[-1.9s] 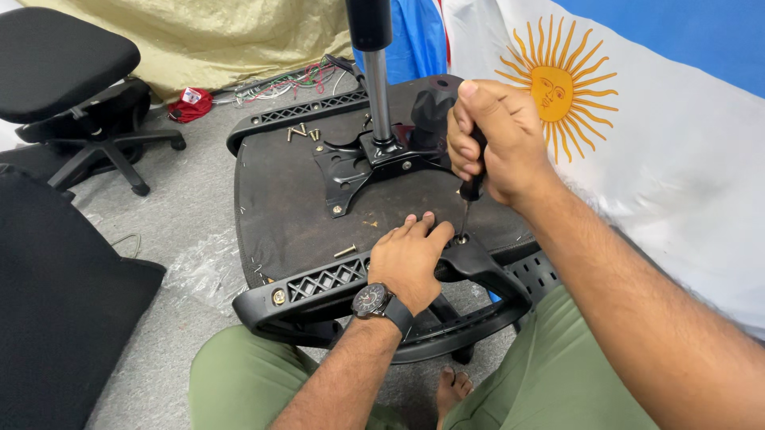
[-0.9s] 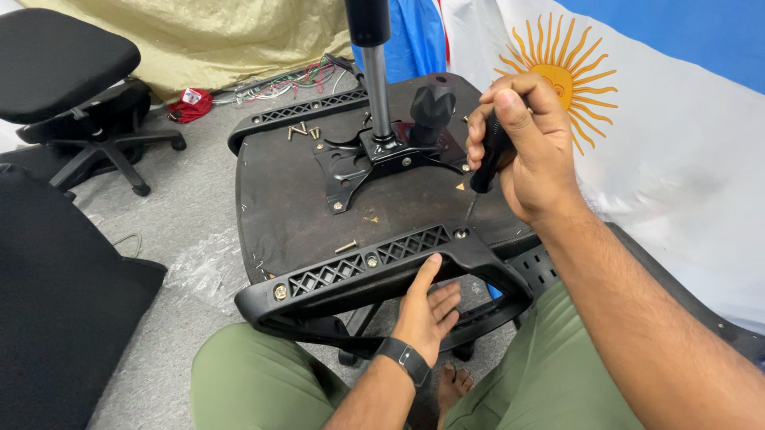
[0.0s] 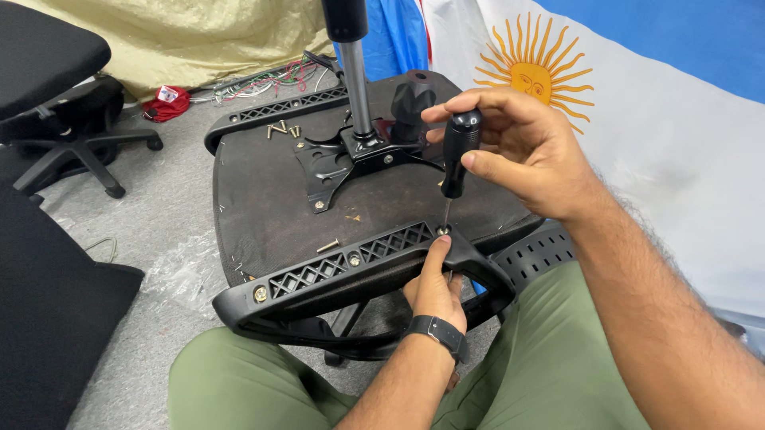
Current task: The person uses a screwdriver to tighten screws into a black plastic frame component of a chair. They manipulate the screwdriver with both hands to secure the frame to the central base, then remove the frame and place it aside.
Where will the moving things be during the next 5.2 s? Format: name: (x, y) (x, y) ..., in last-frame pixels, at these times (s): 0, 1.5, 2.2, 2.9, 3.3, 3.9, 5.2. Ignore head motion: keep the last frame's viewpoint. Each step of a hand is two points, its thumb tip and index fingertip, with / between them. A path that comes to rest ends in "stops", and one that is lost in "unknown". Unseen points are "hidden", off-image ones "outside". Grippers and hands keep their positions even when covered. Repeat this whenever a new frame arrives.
black-handled screwdriver: (454, 176) (452, 177) (456, 167) (377, 199) (372, 201) (366, 204) (367, 207)
left hand: (445, 242)/(443, 245) (445, 240)/(443, 244) (446, 241)/(452, 255) (361, 264)/(363, 268) (362, 264)/(371, 269) (363, 263)/(371, 267) (375, 260)/(385, 264)
right hand: (464, 162)/(451, 107) (449, 139)/(484, 129) (441, 148)/(475, 86) (368, 187)/(384, 114) (366, 193)/(373, 123) (346, 182)/(383, 147) (366, 186)/(392, 165)

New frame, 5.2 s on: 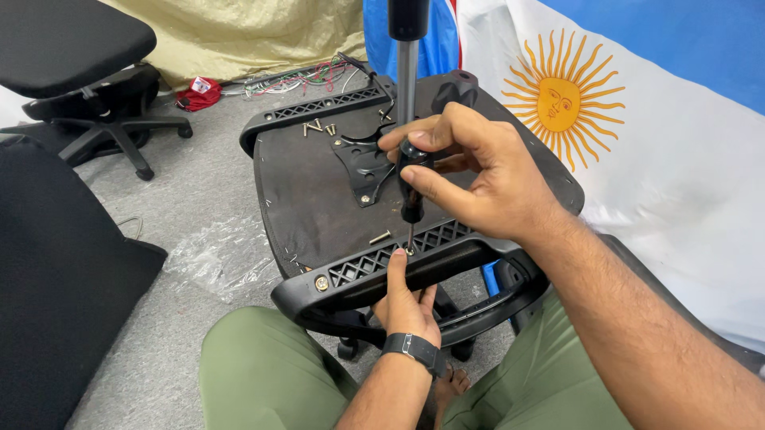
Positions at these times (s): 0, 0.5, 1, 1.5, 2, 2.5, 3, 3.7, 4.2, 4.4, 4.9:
black-handled screwdriver: (412, 197) (423, 193) (428, 196) (429, 192) (424, 190) (436, 196) (434, 192) (441, 190) (431, 198) stops
left hand: (399, 254)/(406, 260) (408, 254)/(411, 260) (414, 255)/(417, 261) (416, 255)/(416, 262) (426, 256)/(426, 263) stops
right hand: (414, 177)/(440, 158) (424, 163)/(450, 143) (431, 173)/(459, 153) (434, 165)/(450, 139) (431, 173)/(416, 126) (414, 170)/(466, 144) (444, 160)/(440, 129) (415, 149)/(474, 138) (426, 170)/(465, 156) (418, 162)/(481, 151) (407, 164)/(467, 149)

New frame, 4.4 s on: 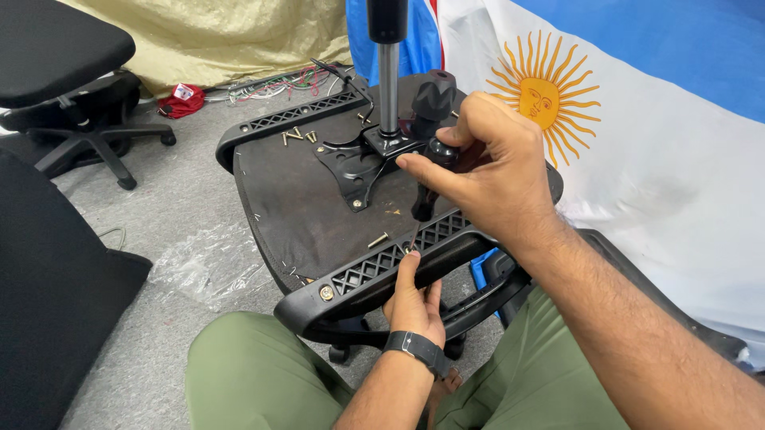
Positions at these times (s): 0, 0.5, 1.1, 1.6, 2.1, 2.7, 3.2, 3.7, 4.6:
black-handled screwdriver: (426, 199) (422, 198) (428, 192) (459, 169) (526, 147) (541, 153) (544, 151) (529, 161) (540, 166)
left hand: (413, 254)/(414, 260) (412, 253)/(417, 260) (420, 253)/(431, 268) (451, 263)/(461, 274) (426, 298)/(420, 222) (379, 258)/(362, 232) (351, 215)/(345, 199) (458, 250)/(443, 233) (392, 249)/(372, 246)
right hand: (405, 164)/(466, 151) (394, 165)/(453, 149) (398, 171)/(455, 138) (454, 153)/(497, 94) (532, 129)/(591, 88) (540, 121)/(595, 84) (544, 120)/(598, 81) (519, 144)/(561, 92) (524, 137)/(547, 79)

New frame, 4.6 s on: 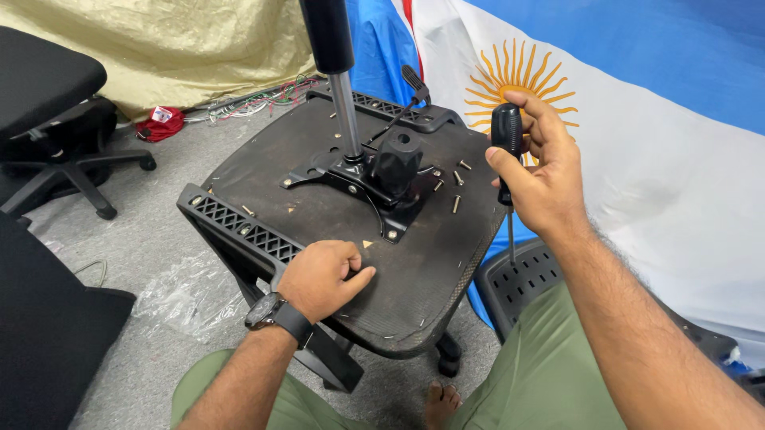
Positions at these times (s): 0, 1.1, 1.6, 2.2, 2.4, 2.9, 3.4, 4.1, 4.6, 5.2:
black-handled screwdriver: (507, 185) (526, 202) (478, 218) (434, 202) stops
bunch of brass screws: (335, 117) (335, 117) (335, 117) (335, 117) (335, 117) (421, 112) (425, 123) (442, 95) (459, 182) (477, 161)
brass screw: (439, 185) (439, 185) (439, 185) (416, 175) (409, 172) (391, 164) (374, 188) (352, 209) hidden hidden
left hand: (370, 273)/(350, 271) (329, 232)/(319, 218) (387, 247)/(379, 237) (391, 236)/(395, 225) (382, 237)/(386, 227) (381, 243)/(381, 230) (372, 242)/(371, 228) (370, 236)/(369, 222) (442, 166)/(445, 158) (421, 148)/(413, 134)
right hand: (491, 156)/(509, 97) (496, 229)/(516, 212) (477, 239)/(474, 210) (433, 171)/(432, 159) (436, 135)/(430, 125) (419, 144)/(412, 137) (432, 153)/(425, 150) (466, 91)/(459, 84) (464, 180)/(450, 177) (453, 178)/(443, 185)

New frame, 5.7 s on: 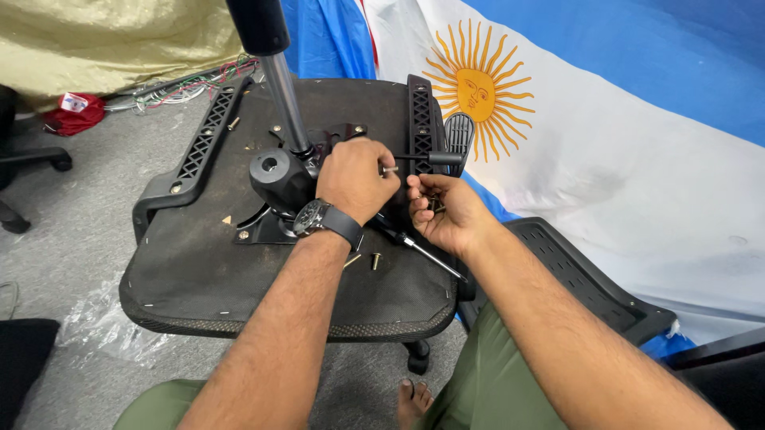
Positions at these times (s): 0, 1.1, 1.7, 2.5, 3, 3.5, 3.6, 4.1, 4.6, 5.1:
bunch of brass screws: (435, 204) hidden hidden (403, 244) (348, 250) (358, 261) (367, 260) (554, 280) (652, 407) outside
brass screw: (375, 260) (357, 252) hidden hidden hidden hidden hidden hidden hidden hidden
left hand: (387, 170)/(387, 165) (356, 254)/(350, 245) (358, 242)/(355, 239) (404, 219)/(401, 207) (214, 180)/(212, 160) (201, 190)/(204, 192) (219, 201)/(220, 202) (555, 289)/(565, 272) outside/(737, 385) outside/(678, 412)
right hand: (422, 177)/(414, 182) (366, 253)/(378, 233) (388, 242)/(393, 244) (404, 204)/(388, 207) (338, 218)/(340, 231) (353, 225)/(341, 234) (367, 225)/(350, 230) (531, 224)/(517, 226) (741, 354)/(713, 391) outside

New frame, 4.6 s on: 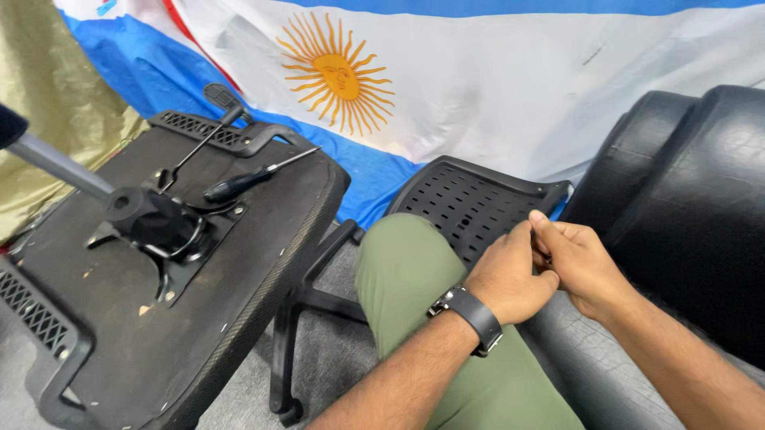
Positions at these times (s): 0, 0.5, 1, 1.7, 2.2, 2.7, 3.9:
black-handled screwdriver: (253, 178) (253, 178) (253, 178) (223, 218) (198, 284) (269, 355) (214, 401)
black chair seat with armrests and gas cylinder: (155, 245) (155, 245) (155, 245) (155, 245) (155, 245) (84, 306) (111, 295)
bunch of brass screws: (471, 292) (579, 345) hidden hidden hidden hidden hidden
left hand: (552, 276)/(538, 242) (557, 326)/(530, 281) (386, 250)/(388, 207) (230, 262)/(225, 251) (210, 248)/(235, 271) (78, 278)/(94, 265) (122, 213)/(120, 226)
right hand: (539, 216)/(535, 253) (548, 306)/(568, 311) (377, 234)/(379, 221) (259, 227)/(252, 204) (231, 271)/(227, 269) (270, 281)/(300, 298) (236, 339)/(244, 351)

